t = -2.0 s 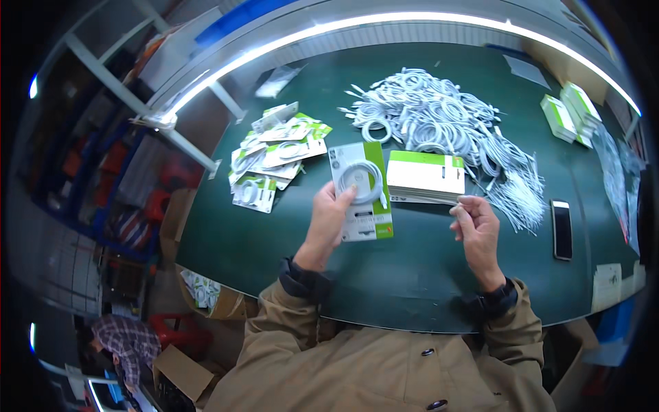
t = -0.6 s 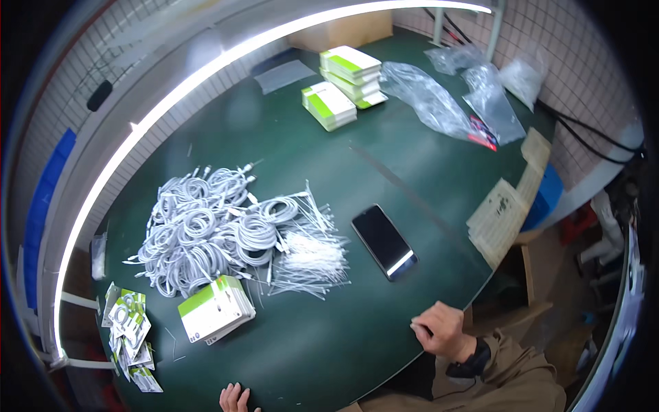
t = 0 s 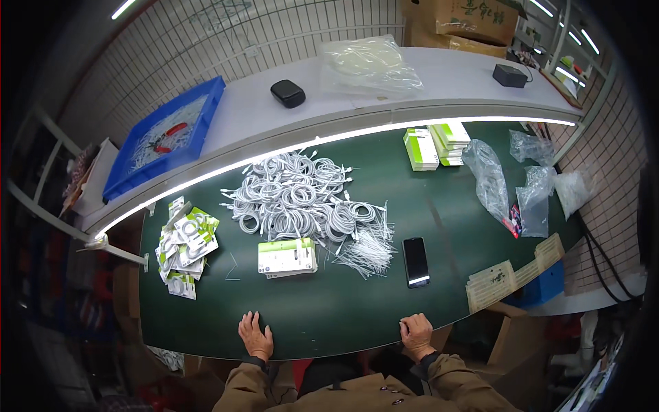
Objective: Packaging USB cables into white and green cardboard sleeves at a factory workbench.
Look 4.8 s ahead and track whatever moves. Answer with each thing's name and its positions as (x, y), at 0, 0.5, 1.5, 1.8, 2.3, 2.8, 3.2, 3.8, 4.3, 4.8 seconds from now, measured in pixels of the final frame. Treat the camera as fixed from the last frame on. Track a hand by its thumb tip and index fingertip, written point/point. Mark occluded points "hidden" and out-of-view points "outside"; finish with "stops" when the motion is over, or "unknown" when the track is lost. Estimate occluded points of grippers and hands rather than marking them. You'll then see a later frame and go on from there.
folding eyeglasses: hidden hidden hidden hidden hidden hidden (461, 240) (371, 318) (379, 318) (376, 323)
left hand: (269, 328)/(257, 313) (273, 329)/(261, 315) (272, 324)/(259, 310) (286, 320)/(276, 307) unknown
right hand: (402, 323)/(404, 322) (405, 317)/(405, 315) (401, 310)/(401, 308) (376, 317)/(376, 314) unknown

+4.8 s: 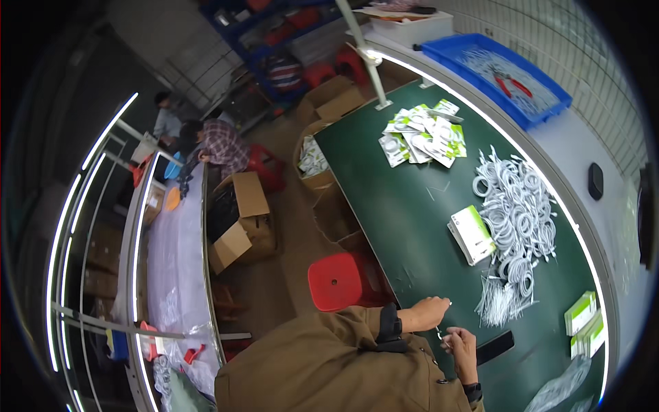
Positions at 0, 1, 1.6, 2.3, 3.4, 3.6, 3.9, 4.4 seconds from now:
folding eyeglasses: (441, 332) (433, 308) (464, 278) (464, 296) (476, 322) (482, 322) (485, 323) (480, 327)
left hand: (442, 306)/(442, 304) (422, 311)/(424, 302) (458, 284)/(464, 275) (456, 313)/(478, 285) (470, 330)/(495, 309) (475, 331)/(502, 311) (501, 303)/(523, 277) (576, 179)/(594, 174)
right hand: (454, 332)/(451, 328) (431, 312)/(428, 313) (459, 292)/(454, 285) (473, 296)/(466, 286) (491, 315)/(480, 308) (497, 315)/(487, 304) (500, 313)/(489, 304) (490, 325)/(480, 315)

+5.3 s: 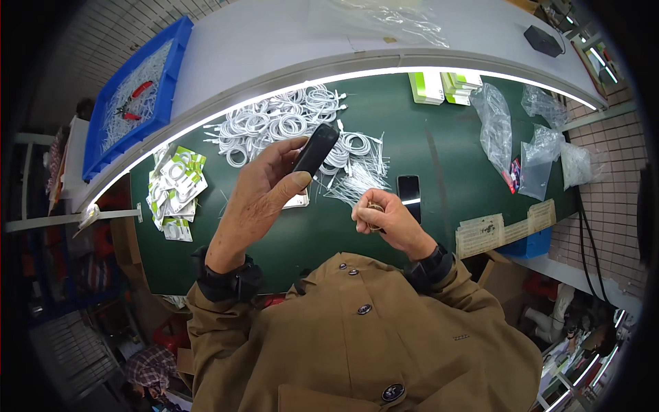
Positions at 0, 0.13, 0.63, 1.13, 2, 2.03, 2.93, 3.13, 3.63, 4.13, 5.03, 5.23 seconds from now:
black glasses case: (315, 151) (322, 162) (332, 198) (342, 216) (345, 212) (341, 213) (308, 241) (304, 243) (315, 246) (306, 279) (269, 276) (270, 276)
folding eyeglasses: (375, 214) (372, 207) hidden hidden (374, 220) (370, 220) (366, 240) (359, 230) (336, 240) (250, 261) (273, 271) (279, 270)
left hand: (304, 171)/(304, 141) (310, 184)/(312, 155) (312, 206)/(317, 189) (328, 220)/(340, 214) (337, 210)/(343, 203) (335, 212)/(341, 205) (312, 243)/(305, 230) (310, 246)/(304, 232) (317, 248)/(310, 235) (311, 282)/(303, 272) (273, 277)/(268, 264) (276, 277)/(272, 262)
right hand: (361, 211)/(358, 209) (357, 198)/(349, 197) (328, 204)/(326, 194) (332, 218)/(337, 205) (364, 220)/(359, 193) (362, 221)/(356, 194) (361, 243)/(357, 238) (357, 232)/(353, 230) (335, 240)/(332, 234) (247, 264)/(231, 230) (271, 278)/(270, 270) (276, 273)/(275, 263)

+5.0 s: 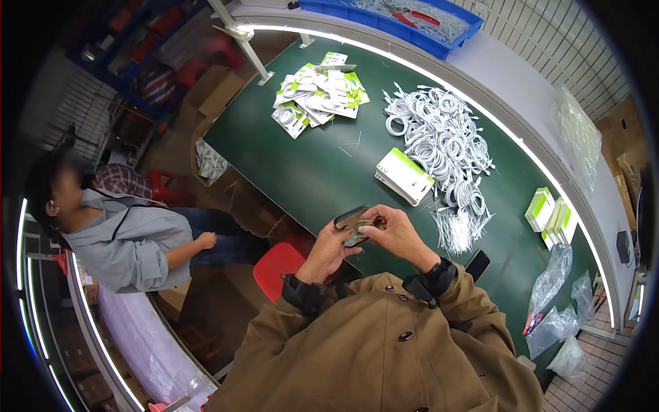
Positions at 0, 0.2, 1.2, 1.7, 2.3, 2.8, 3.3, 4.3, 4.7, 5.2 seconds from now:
black glasses case: (353, 226) (360, 226) (366, 217) (373, 219) (387, 216) (384, 225) (376, 230) (365, 235) stops
folding eyeglasses: (369, 225) (371, 229) (404, 205) (370, 229) hidden hidden hidden hidden hidden hidden
left hand: (351, 229)/(353, 217) (357, 231)/(363, 218) (357, 207)/(368, 206) (362, 210)/(379, 208) (381, 212)/(389, 204) (382, 220)/(383, 213) (385, 252)/(363, 202) (359, 235)/(357, 228) (360, 245)/(357, 232) (352, 247)/(352, 230)
right hand: (363, 228)/(364, 222) (369, 228)/(372, 221) (407, 206)/(402, 202) (377, 226)/(377, 221) (397, 218)/(406, 205) (388, 221)/(385, 214) (382, 226)/(375, 214) (367, 235)/(360, 226) (368, 244)/(364, 235) (364, 246)/(362, 231)

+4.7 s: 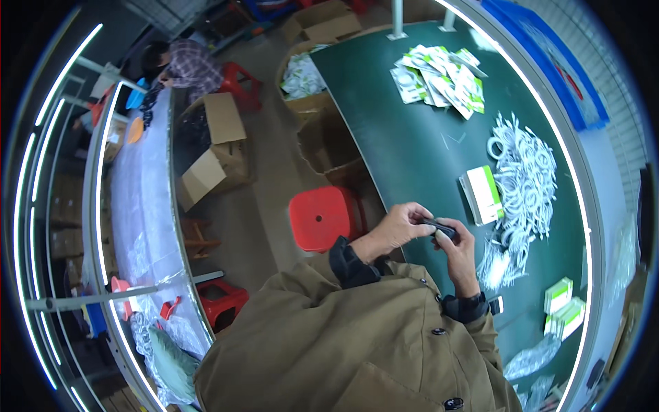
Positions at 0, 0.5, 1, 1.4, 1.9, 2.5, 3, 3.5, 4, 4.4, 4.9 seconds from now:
black glasses case: (441, 229) (441, 228) (473, 238) (614, 194) (611, 177) (613, 184) stops
left hand: (431, 229)/(432, 217) (424, 227)/(430, 212) (452, 233)/(462, 210) (418, 224)/(424, 214) (378, 217)/(379, 211) (431, 223)/(435, 219) (488, 323)/(492, 317) (470, 380)/(472, 379) (456, 390)/(458, 390) (451, 371)/(453, 372) (453, 360)/(455, 361)
right hand: (439, 233)/(438, 223) (434, 232)/(438, 219) (467, 246)/(479, 232) (604, 195)/(614, 205) (602, 174)/(611, 186) (487, 243)/(497, 236) (456, 304)/(465, 305) (446, 350)/(457, 352) (451, 361)/(457, 370) (450, 357)/(452, 362) (445, 349)/(449, 356)

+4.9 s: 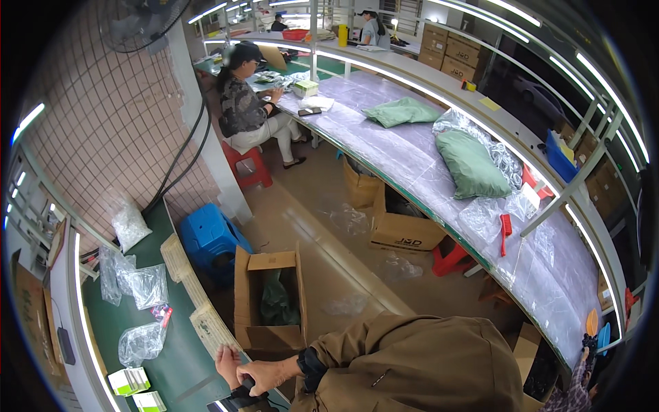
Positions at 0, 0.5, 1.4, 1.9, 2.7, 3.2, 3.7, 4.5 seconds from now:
black strap with small device: hidden hidden hidden (256, 379) (280, 380) (276, 383) outside outside
left hand: (224, 346)/(222, 344) (238, 357)/(235, 355) (250, 340)/(248, 338) (255, 357)/(253, 351) (295, 379)/(285, 362) (271, 386)/(269, 376) outside/(254, 409) outside
right hand: (254, 393)/(242, 380) (265, 400)/(254, 390) (270, 397)/(267, 392) (265, 377)/(262, 376) (290, 378)/(281, 376) (269, 385)/(265, 386) (235, 380)/(236, 383) (286, 390)/(287, 391)

